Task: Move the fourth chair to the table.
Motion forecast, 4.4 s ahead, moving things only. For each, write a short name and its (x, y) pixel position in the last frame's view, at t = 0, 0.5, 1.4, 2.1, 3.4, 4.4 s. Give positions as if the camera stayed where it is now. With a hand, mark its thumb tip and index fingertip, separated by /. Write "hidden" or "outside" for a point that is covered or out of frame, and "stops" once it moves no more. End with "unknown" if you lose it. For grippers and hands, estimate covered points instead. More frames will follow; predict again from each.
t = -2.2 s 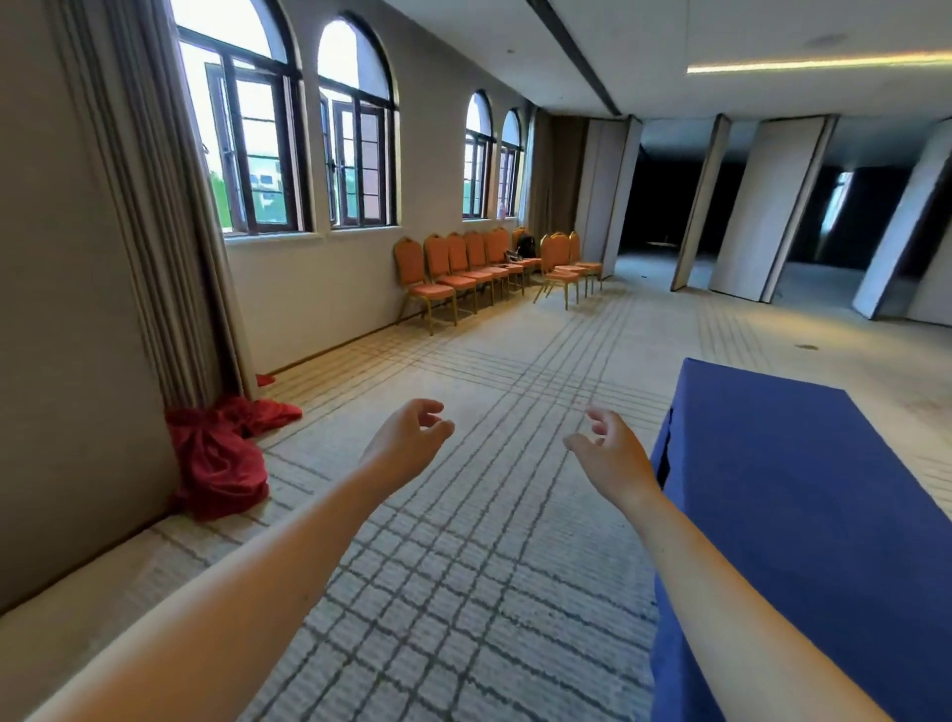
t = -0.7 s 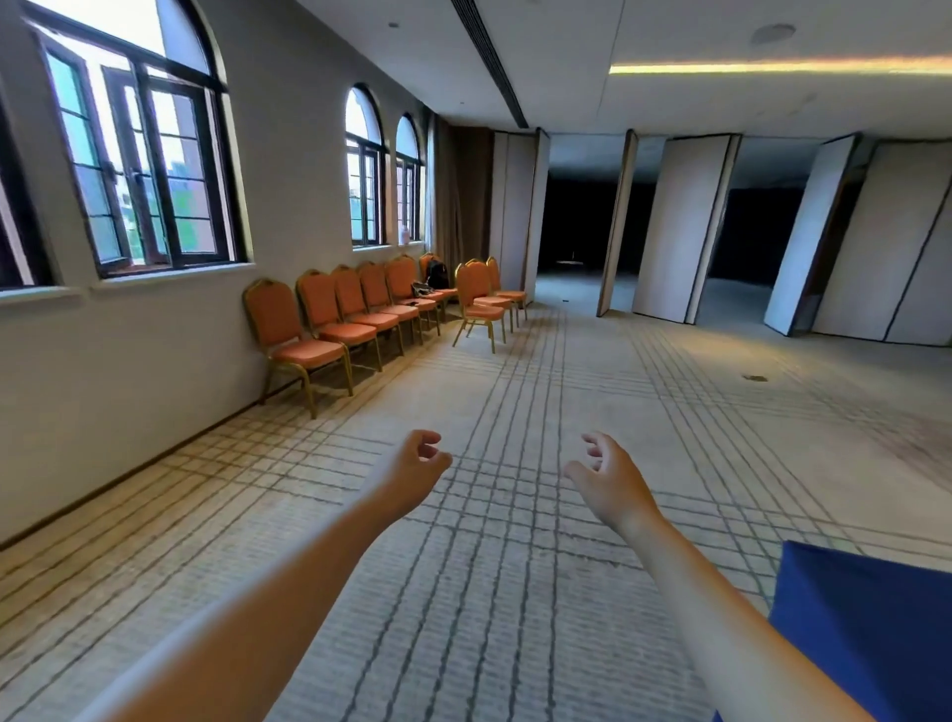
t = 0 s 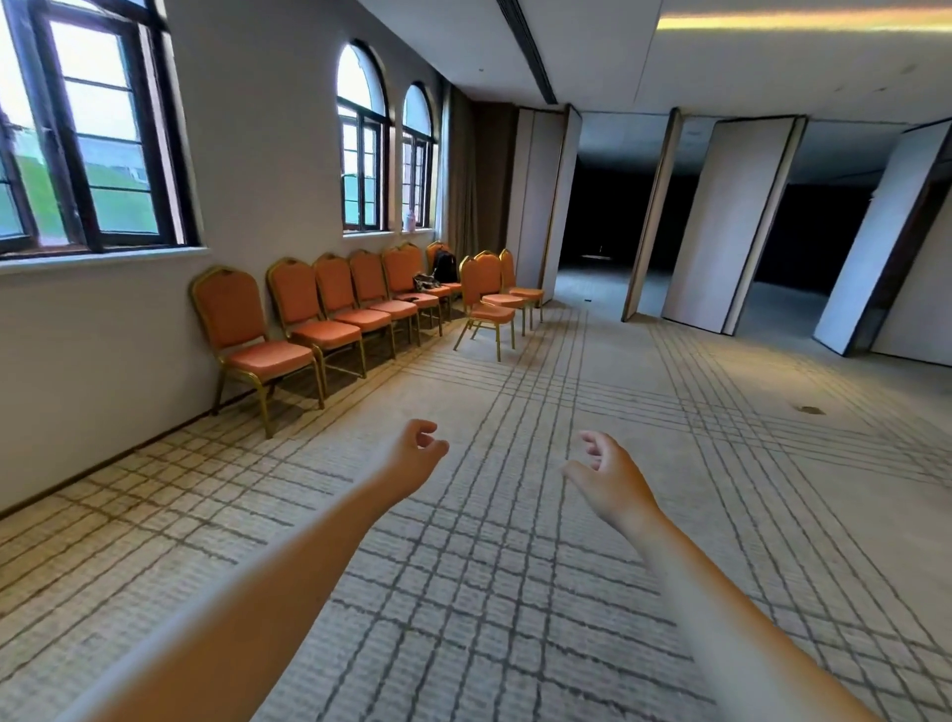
left hand: (445, 436)/(435, 422) (525, 328)/(517, 324) (550, 284)/(544, 284) (550, 265)/(546, 265) (550, 250)/(547, 252) (546, 252)/(545, 253)
right hand: (560, 454)/(578, 429) (585, 341)/(595, 332) (581, 288)/(586, 285) (572, 266)/(577, 264) (566, 252)/(569, 251) (559, 252)/(561, 252)

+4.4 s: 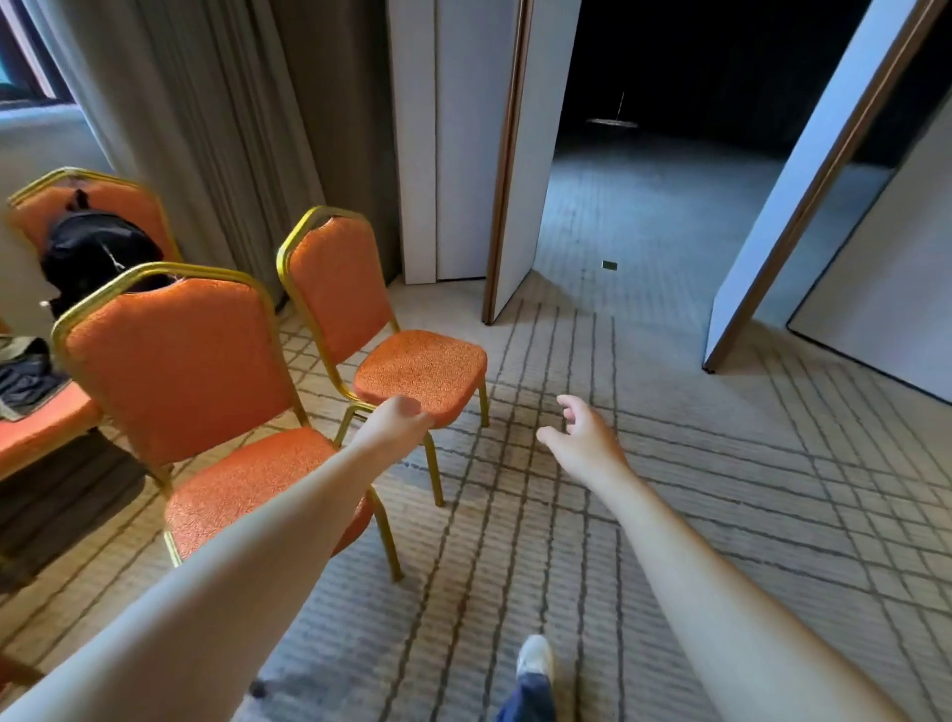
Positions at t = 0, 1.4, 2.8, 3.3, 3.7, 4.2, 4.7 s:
left hand: (430, 412)/(430, 420) (389, 225)/(380, 234) (433, 322)/(435, 333) (445, 372)/(455, 384) (452, 389)/(459, 398) (451, 393)/(460, 402) (453, 386)/(463, 405)
right hand: (538, 430)/(555, 397) (407, 214)/(397, 210) (385, 293)/(371, 310) (379, 338)/(367, 348) (367, 360)/(356, 365) (367, 363)/(372, 367) (372, 349)/(376, 363)

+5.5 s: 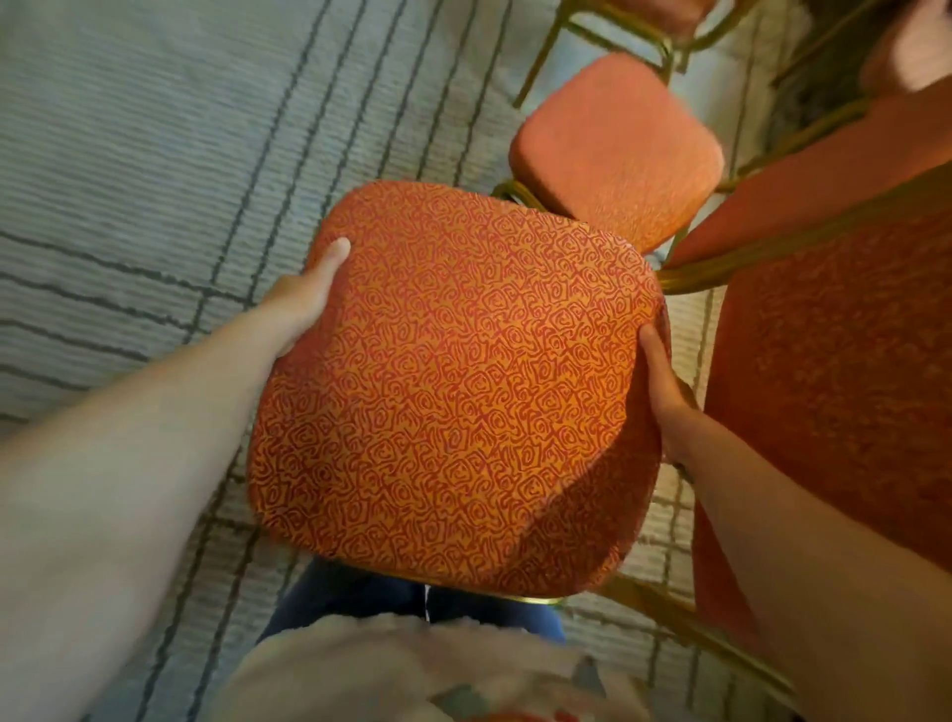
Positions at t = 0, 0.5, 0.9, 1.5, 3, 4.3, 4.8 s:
orange banquet chair with gold frame: (521, 402) (478, 415) (377, 367) (145, 123) outside outside outside
left hand: (345, 233)/(327, 287) (191, 228)/(208, 301) (48, 197)/(93, 271) outside outside outside outside
right hand: (641, 329)/(614, 375) (613, 289)/(584, 337) (521, 243)/(511, 290) outside/(389, 81) outside outside outside

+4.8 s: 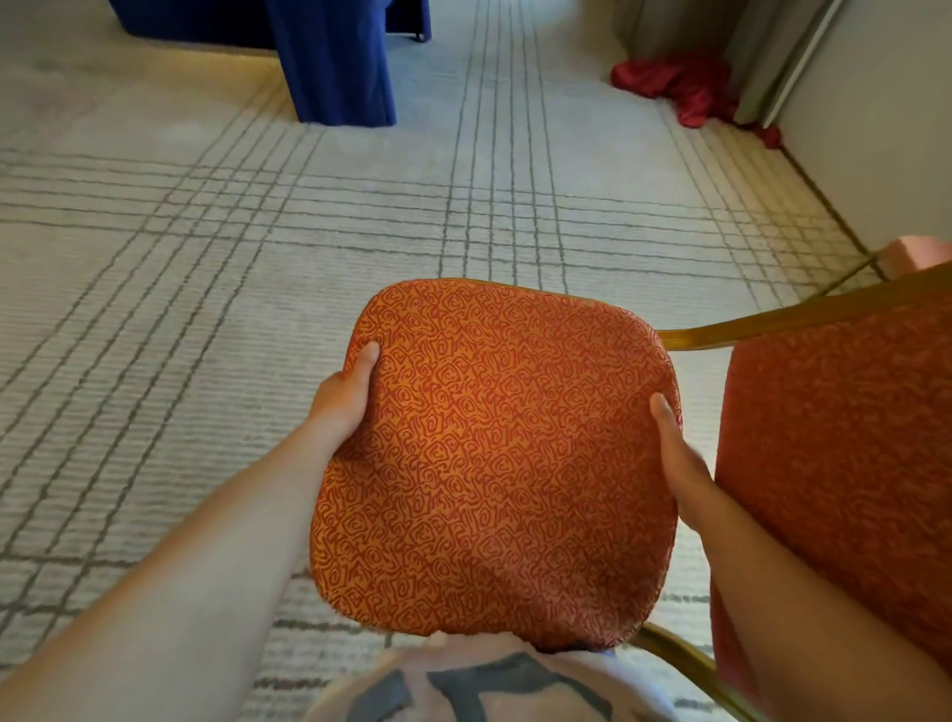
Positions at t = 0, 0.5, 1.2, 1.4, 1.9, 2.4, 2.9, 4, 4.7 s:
orange banquet chair with gold frame: (550, 469) (517, 261) (477, 114) (480, 86) (480, 45) outside outside outside outside
left hand: (373, 342)/(367, 379) (394, 175)/(384, 219) (393, 50)/(387, 88) (402, 28)/(397, 63) outside/(408, 25) outside outside outside outside
right hand: (656, 388)/(641, 421) (584, 192)/(577, 254) (527, 57)/(529, 115) (525, 36)/(527, 90) (516, 13)/(517, 60) outside/(503, 1) outside outside outside

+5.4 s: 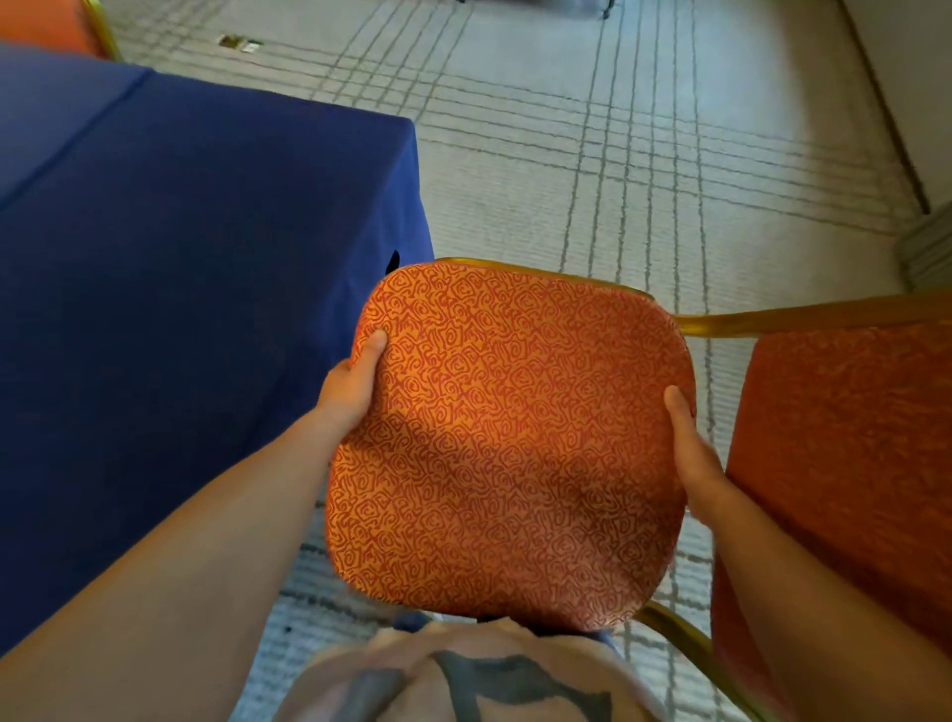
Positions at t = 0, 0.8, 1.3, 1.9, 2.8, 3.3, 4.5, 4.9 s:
orange banquet chair with gold frame: (562, 450) (529, 382) (500, 386) (498, 382) (520, 389) stops
left hand: (379, 326)/(378, 358) (416, 301)/(404, 334) (405, 318)/(398, 346) (411, 321)/(404, 346) (447, 329)/(438, 331) (486, 331)/(483, 339) (621, 275)/(628, 278) (578, 294)/(591, 296)
right hand: (676, 379)/(652, 404) (592, 331)/(589, 369) (552, 352)/(549, 378) (548, 352)/(547, 377) (536, 341)/(545, 343) (578, 321)/(586, 318) (695, 213)/(674, 193) (633, 221)/(615, 209)

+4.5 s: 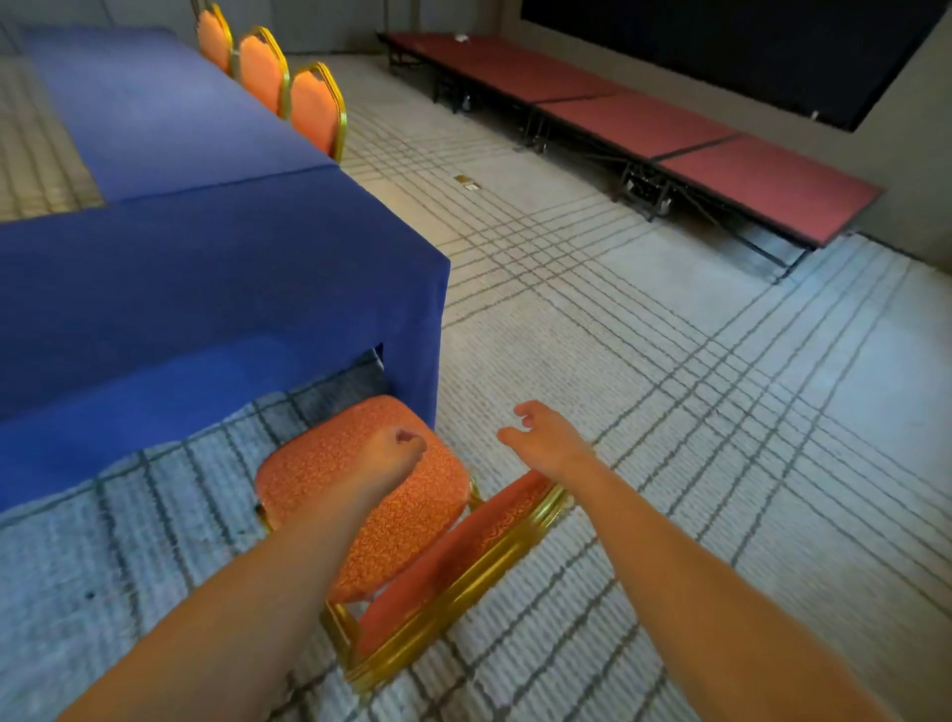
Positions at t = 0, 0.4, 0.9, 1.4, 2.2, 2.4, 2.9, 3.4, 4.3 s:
orange banquet chair with gold frame: (399, 521) (399, 521) (399, 521) (410, 517) (408, 513) (396, 508) (351, 435) (338, 388) (300, 349)
left hand: (420, 444)/(424, 451) (409, 445)/(413, 453) (383, 506)/(384, 513) (380, 568)/(367, 586) (380, 571)/(355, 629) (356, 564)/(327, 624) (300, 461)/(277, 513) (271, 386)/(251, 427) (233, 352)/(220, 373)
right hand: (497, 426)/(516, 405) (494, 413)/(507, 400) (492, 448)/(497, 442) (493, 482)/(507, 479) (486, 480)/(514, 489) (472, 480)/(497, 500) (413, 406)/(439, 427) (381, 349)/(399, 362) (298, 318)/(306, 324)

